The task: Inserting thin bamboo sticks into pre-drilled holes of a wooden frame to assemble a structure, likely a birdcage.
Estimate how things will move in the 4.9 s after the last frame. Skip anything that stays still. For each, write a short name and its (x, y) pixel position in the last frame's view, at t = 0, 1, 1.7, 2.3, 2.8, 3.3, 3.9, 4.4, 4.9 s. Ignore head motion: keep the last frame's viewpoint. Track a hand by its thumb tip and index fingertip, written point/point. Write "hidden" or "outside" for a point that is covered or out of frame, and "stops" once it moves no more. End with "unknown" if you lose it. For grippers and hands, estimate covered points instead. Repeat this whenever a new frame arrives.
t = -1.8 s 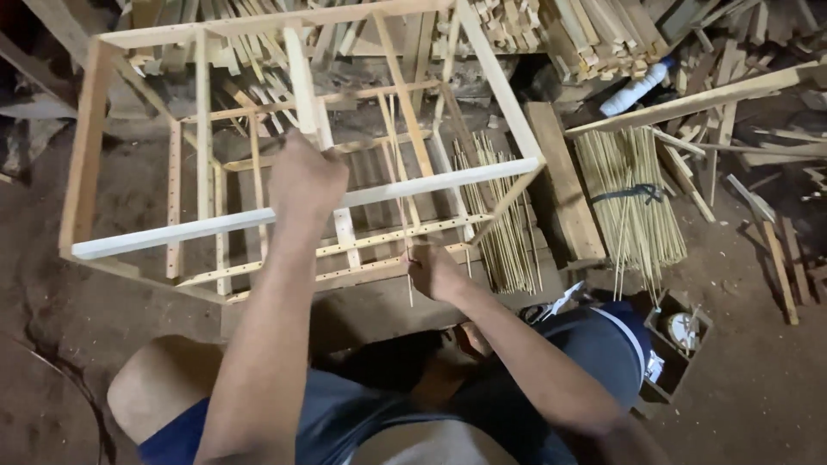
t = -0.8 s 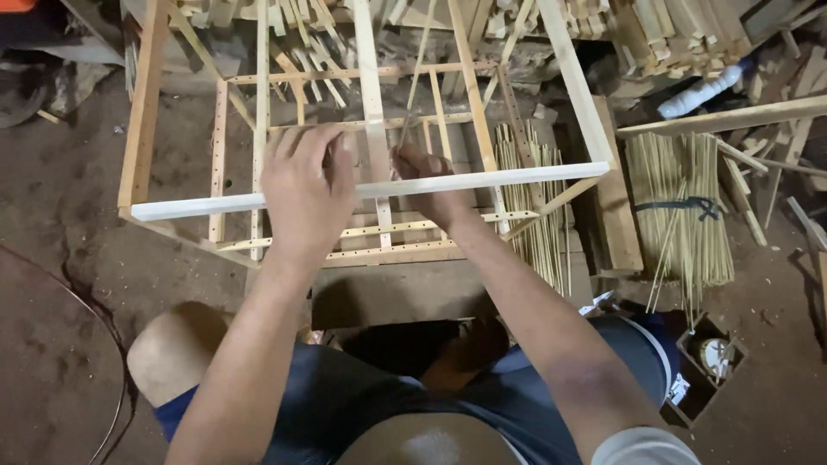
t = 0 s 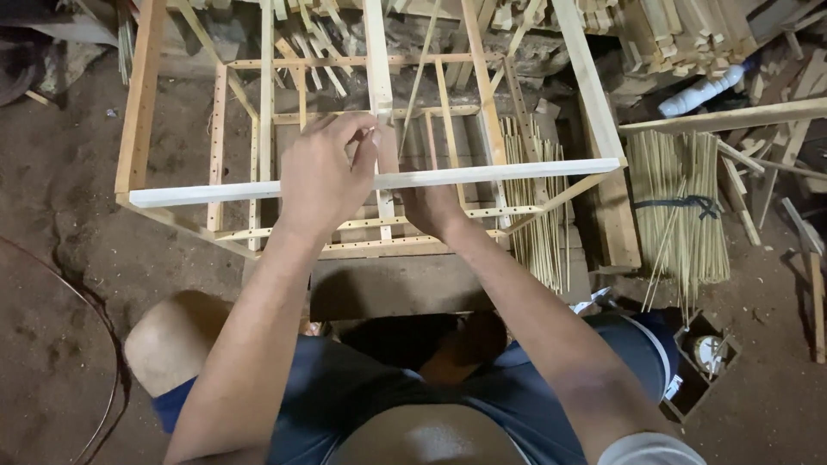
thin bamboo stick: (419, 75) (410, 63) (412, 67) (414, 73) (419, 73) (425, 82) (426, 86) (440, 84) (440, 86)
left hand: (368, 140)/(376, 133) (398, 131)/(396, 123) (396, 137)/(391, 134) (382, 209)/(381, 206) (367, 212)/(367, 212) (367, 223)/(368, 218) (371, 216)/(368, 210) (379, 219)/(378, 209) (396, 212)/(383, 215)
right hand: (400, 187)/(396, 178) (379, 197)/(398, 209) (389, 192)/(399, 202) (386, 187)/(394, 195) (364, 190)/(380, 191) (372, 191)/(386, 194) (384, 190)/(391, 198) (382, 198)/(387, 202) (380, 196)/(387, 207)

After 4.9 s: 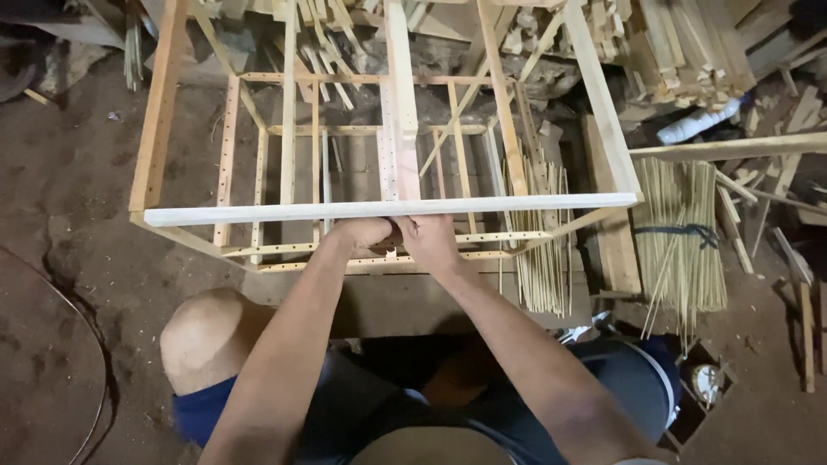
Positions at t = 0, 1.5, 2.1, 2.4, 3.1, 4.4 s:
thin bamboo stick: (459, 111) (449, 126) (549, 154) (644, 228) (673, 238) hidden
left hand: (408, 232)/(394, 233) (412, 233)/(403, 240) (411, 233)/(396, 221) (408, 237)/(427, 238) (551, 329)/(548, 343) (417, 262)/(420, 272)
right hand: (394, 216)/(401, 227) (423, 159)/(414, 153) (692, 67)/(681, 61) outside (678, 240)/(680, 223) (511, 276)/(514, 280)

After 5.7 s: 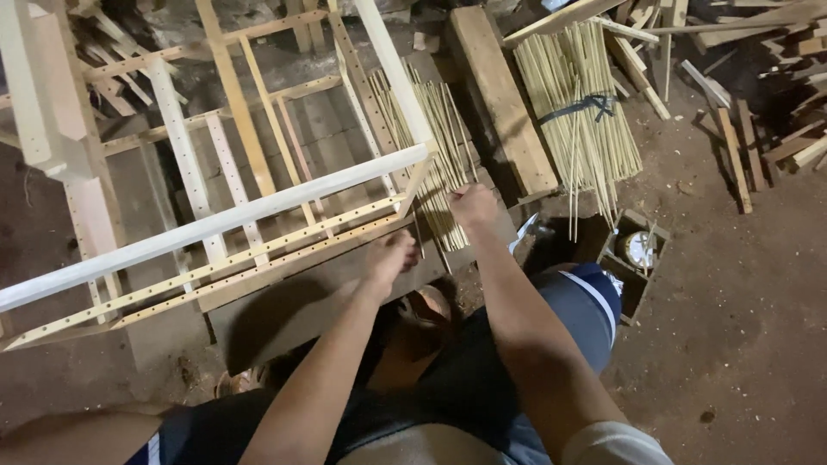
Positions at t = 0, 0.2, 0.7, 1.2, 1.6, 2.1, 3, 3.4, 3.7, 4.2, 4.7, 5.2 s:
thin bamboo stick: hidden hidden hidden hidden (453, 108) (301, 111) outside (114, 80) (136, 117) (129, 108) (127, 150) (144, 163)
left hand: (409, 237)/(415, 245) (415, 231)/(423, 242) (414, 236)/(411, 240) (417, 238)/(420, 249) (431, 243)/(434, 239) (329, 251)/(329, 250) (86, 141)/(95, 132) (63, 196)/(4, 182) (181, 266)/(187, 256) (211, 255)/(228, 238) (207, 255)/(226, 244) (205, 248)/(220, 237)
right hand: (456, 198)/(452, 197) (452, 197)/(446, 198) (445, 195)/(448, 203) (438, 198)/(440, 199) (443, 195)/(442, 188) (322, 234)/(311, 228) (209, 258)/(195, 264) (211, 201)/(192, 199) (203, 227)/(206, 224) (186, 247)/(205, 247) (188, 246)/(207, 249) (205, 241)/(220, 245)

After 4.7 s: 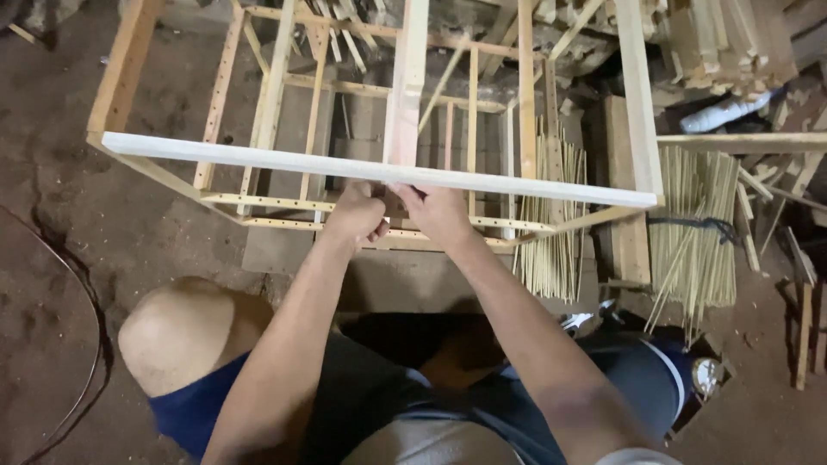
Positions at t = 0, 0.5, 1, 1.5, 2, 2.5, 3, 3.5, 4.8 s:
thin bamboo stick: (435, 97) (428, 112) (434, 125) (430, 137) (426, 147) (414, 142) (399, 137) stops
left hand: (380, 200)/(391, 198) (381, 194)/(388, 190) (400, 187)/(398, 190) (395, 198)/(386, 192) (388, 202)/(382, 180) (406, 218)/(388, 209) (532, 266)/(529, 253) (525, 281)/(517, 261) (521, 281)/(516, 271)
right hand: (391, 186)/(399, 195) (394, 188)/(400, 197) (393, 209)/(394, 206) (398, 216)/(396, 217) (396, 223)/(395, 221) (398, 235)/(401, 240) (541, 262)/(532, 263) (544, 262)/(535, 258) (537, 260)/(532, 261)

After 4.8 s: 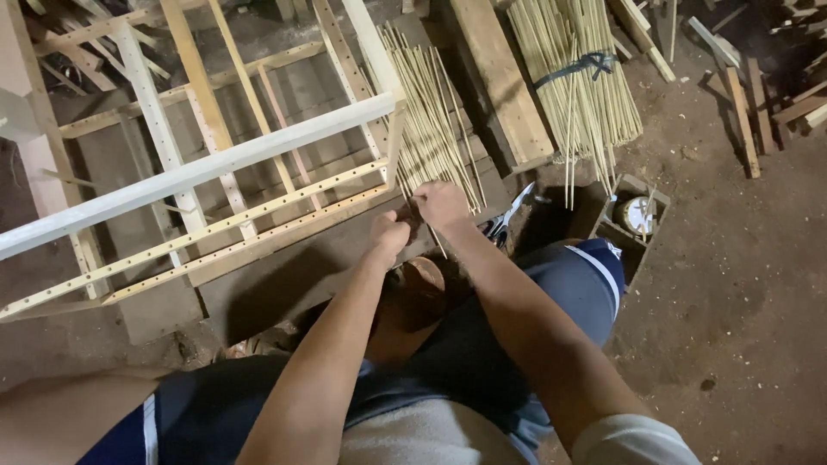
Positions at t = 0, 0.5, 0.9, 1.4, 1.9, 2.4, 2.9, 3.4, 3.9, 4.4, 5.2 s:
thin bamboo stick: hidden hidden hidden hidden (415, 112) (442, 113) (453, 145) (443, 135) (449, 189) (269, 185) outside
left hand: (407, 229)/(405, 218) (406, 216)/(399, 213) (411, 214)/(408, 216) (413, 218)/(411, 218) (414, 219)/(423, 214) (415, 235)/(409, 240) (396, 253)/(392, 235) (414, 238)/(414, 241) (404, 269)/(402, 259) (231, 192)/(228, 195) outside
right hand: (421, 198)/(417, 201) (420, 210)/(420, 207) (431, 200)/(434, 198) (440, 197)/(440, 194) (425, 196)/(427, 193) (425, 185)/(426, 182) (456, 138)/(458, 133) (444, 139)/(445, 137) (485, 122)/(499, 98) (358, 235)/(355, 232) (268, 205)/(268, 213)

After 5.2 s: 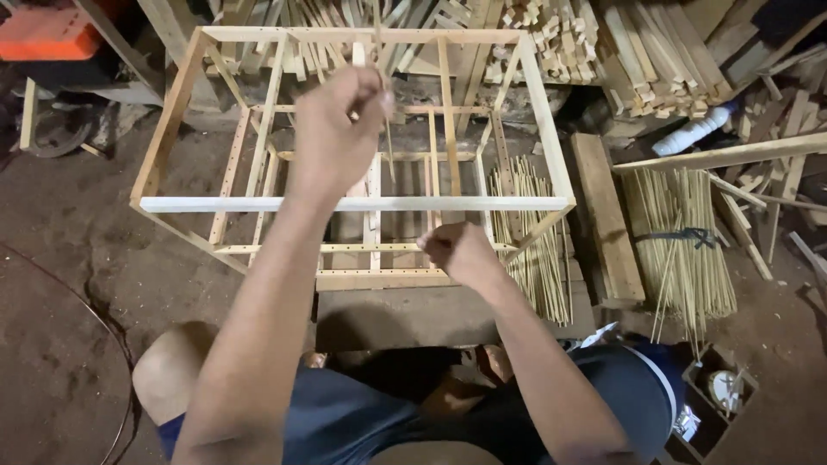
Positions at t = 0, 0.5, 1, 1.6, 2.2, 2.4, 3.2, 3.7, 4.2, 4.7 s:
thin bamboo stick: (384, 84) (404, 99) (391, 108) (377, 111) (401, 112) (394, 106) (401, 102) (406, 131) (401, 150) (393, 161)
left hand: (381, 96)/(391, 94) (392, 139)/(397, 133) (385, 115)/(391, 109) (367, 125)/(367, 110) (358, 209)/(359, 217) (361, 203)/(363, 212) (367, 198)/(371, 209) (366, 207)/(372, 219) (353, 203)/(357, 213) (356, 201)/(364, 212)
right hand: (429, 238)/(423, 244) (400, 184)/(396, 180) (400, 195)/(418, 191) (394, 196)/(414, 195) (389, 205)/(400, 217) (379, 209)/(394, 213) (367, 189)/(376, 204) (384, 200)/(393, 209) (387, 196)/(398, 209) (379, 218)/(380, 223)

